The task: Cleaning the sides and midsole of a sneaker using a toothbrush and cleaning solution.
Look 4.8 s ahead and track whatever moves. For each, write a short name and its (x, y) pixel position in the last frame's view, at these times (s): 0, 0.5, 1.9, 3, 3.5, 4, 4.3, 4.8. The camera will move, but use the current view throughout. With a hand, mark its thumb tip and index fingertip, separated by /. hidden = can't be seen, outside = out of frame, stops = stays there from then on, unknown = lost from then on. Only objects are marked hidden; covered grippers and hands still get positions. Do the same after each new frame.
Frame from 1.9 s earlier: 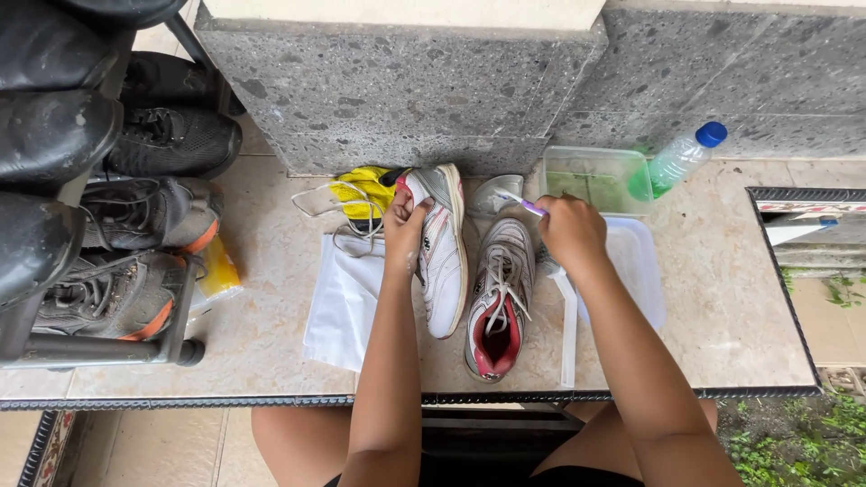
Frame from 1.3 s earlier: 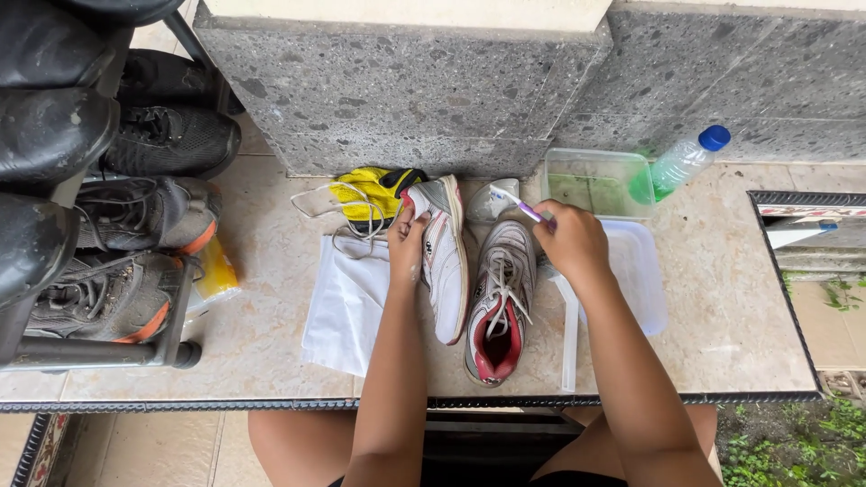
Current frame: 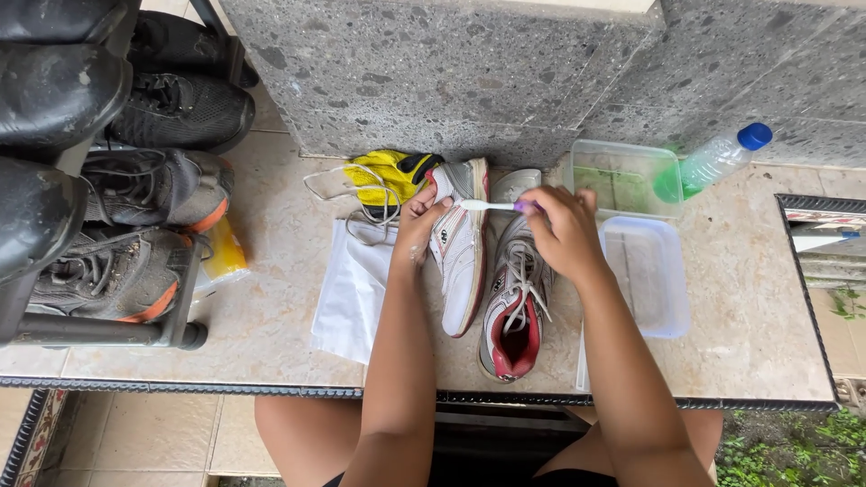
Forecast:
purple and white toothbrush: (516, 206) (510, 219) (508, 196) (509, 219) (514, 206) (508, 222) (509, 216) (508, 213)
left hand: (452, 201)/(445, 180) (463, 204)/(456, 180) stops
right hand: (525, 206)/(518, 204) (498, 210)/(519, 225) (491, 198)/(505, 193) (497, 223)/(511, 224) (507, 201)/(517, 208) (498, 222)/(508, 222) (501, 215)/(513, 217) (497, 212)/(514, 217)

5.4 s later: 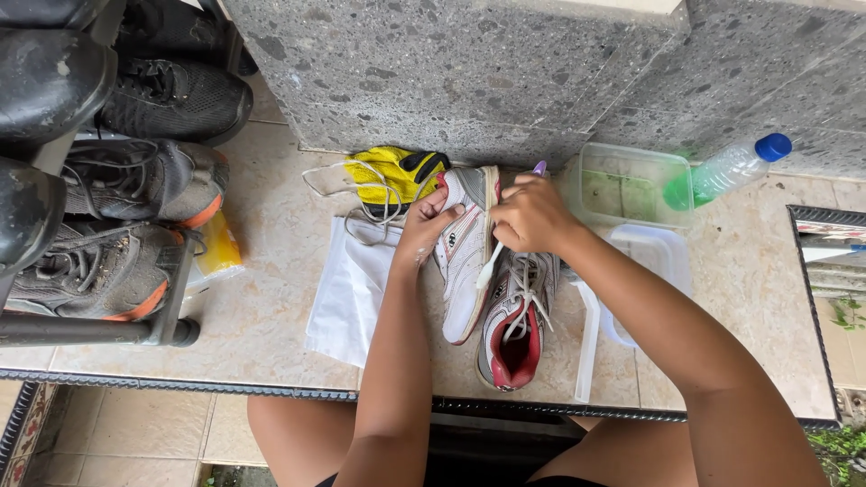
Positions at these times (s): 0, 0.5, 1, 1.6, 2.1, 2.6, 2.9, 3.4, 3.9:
purple and white toothbrush: (510, 226) (518, 217) (522, 204) (542, 175) (520, 247) (516, 235) (517, 235) (515, 226) (517, 240)
left hand: (470, 208)/(468, 186) (467, 207)/(465, 185) (468, 206)/(464, 185) (446, 199)/(443, 178) (436, 199)/(431, 176) stops
right hand: (500, 222)/(514, 229) (515, 205)/(521, 218) (525, 191)/(528, 206) (549, 193)/(544, 177) (530, 257)/(506, 238) (516, 238)/(502, 236) (519, 239)/(507, 238) (517, 233)/(503, 229) (521, 251)/(507, 243)

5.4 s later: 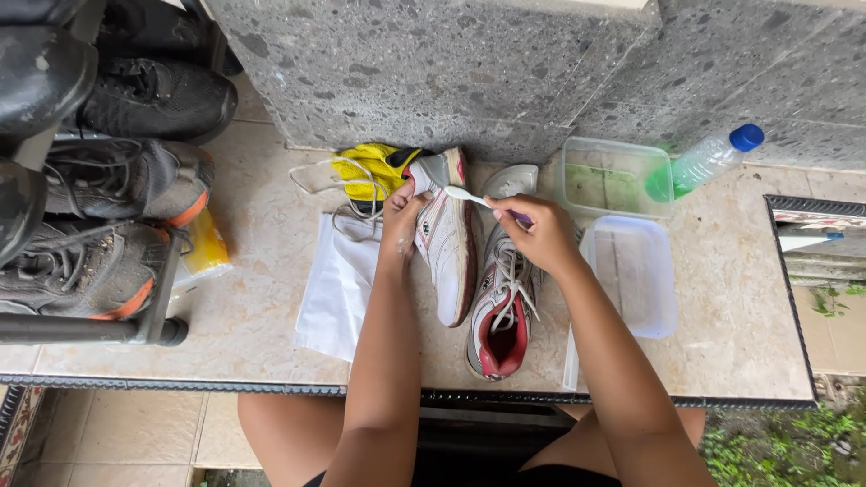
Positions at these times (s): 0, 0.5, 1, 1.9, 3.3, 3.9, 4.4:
purple and white toothbrush: (495, 207) (503, 236) (494, 187) (509, 248) (512, 274) (513, 270) (517, 227)
right hand: (501, 215)/(492, 210) (503, 248)/(497, 247) (501, 197)/(492, 193) (514, 257)/(509, 260) (516, 283)/(508, 284) (515, 278)/(504, 277) (494, 217)/(514, 231)

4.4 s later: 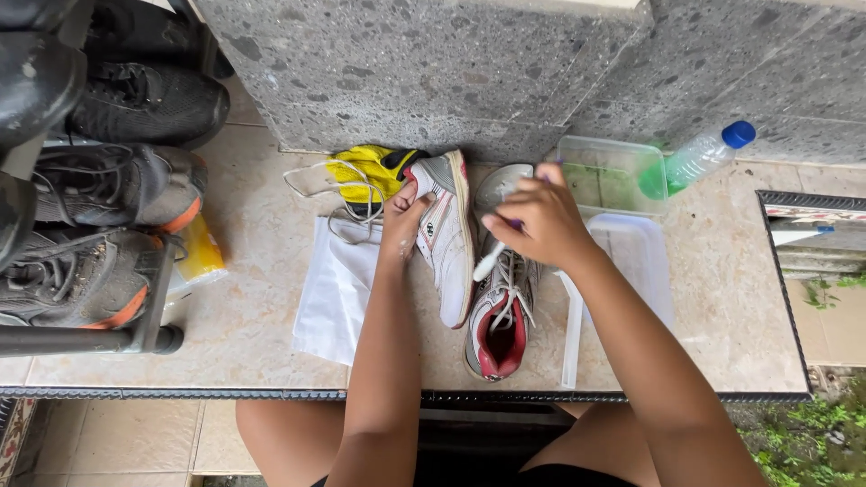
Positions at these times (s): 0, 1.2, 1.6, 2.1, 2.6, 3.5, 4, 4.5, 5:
purple and white toothbrush: (511, 229) (482, 199) (480, 200) (477, 235) (476, 227) (485, 221) (481, 237) (484, 227) (491, 201)
right hand: (488, 219)/(508, 233) (466, 213)/(485, 208) (467, 214)/(479, 210) (464, 250)/(474, 247) (457, 242)/(473, 243) (469, 223)/(486, 226) (468, 243)/(480, 244) (472, 235)/(490, 238) (479, 202)/(493, 206)

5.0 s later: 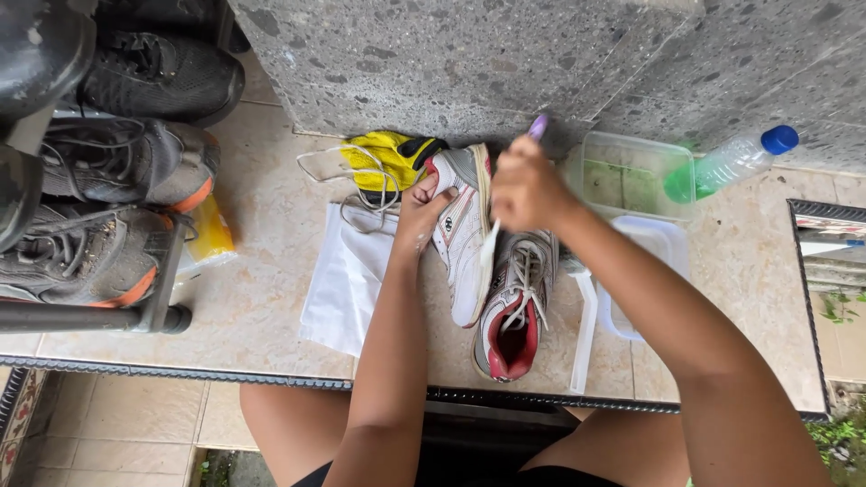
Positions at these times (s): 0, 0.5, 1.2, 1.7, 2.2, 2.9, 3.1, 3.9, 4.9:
purple and white toothbrush: (507, 198) (510, 183) (498, 242) (503, 238) (564, 191) (679, 276) (641, 273) (559, 194) (545, 204)
left hand: (455, 192)/(450, 187) (459, 188)/(450, 191) (453, 190)/(452, 183) (452, 191)/(450, 183) (453, 188)/(450, 174) stops
right hand: (495, 198)/(510, 203) (497, 185)/(508, 191) (483, 253)/(499, 263) (482, 248)/(500, 256) (570, 197)/(576, 191) (703, 286)/(680, 281) (660, 281)/(645, 272) (565, 210)/(555, 200) (547, 214)/(536, 207)

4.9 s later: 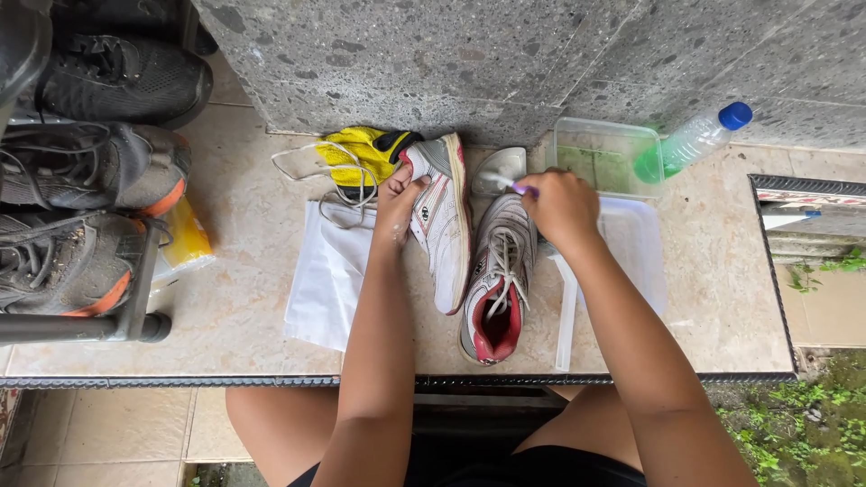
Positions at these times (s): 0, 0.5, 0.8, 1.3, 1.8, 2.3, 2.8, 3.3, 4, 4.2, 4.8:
purple and white toothbrush: (525, 189) (529, 181) (534, 194) (516, 218) (487, 217) (489, 210) (505, 189) (482, 207) (503, 193) (479, 245) (471, 259)
left hand: (431, 178)/(429, 161) (428, 179)/(424, 159) (428, 177)/(425, 168) (433, 176)/(427, 170) (439, 172)/(432, 171) (437, 175)/(431, 172) (439, 174)/(431, 173) (444, 176)/(432, 178) stops
right hand: (528, 199)/(516, 193) (537, 191)/(527, 184) (541, 203)/(538, 195) (516, 200)/(533, 219) (467, 225)/(484, 224) (473, 219)/(488, 218) (491, 186)/(505, 191) (467, 211)/(482, 211) (492, 190)/(505, 196) (464, 250)/(480, 256) (456, 264)/(468, 271)

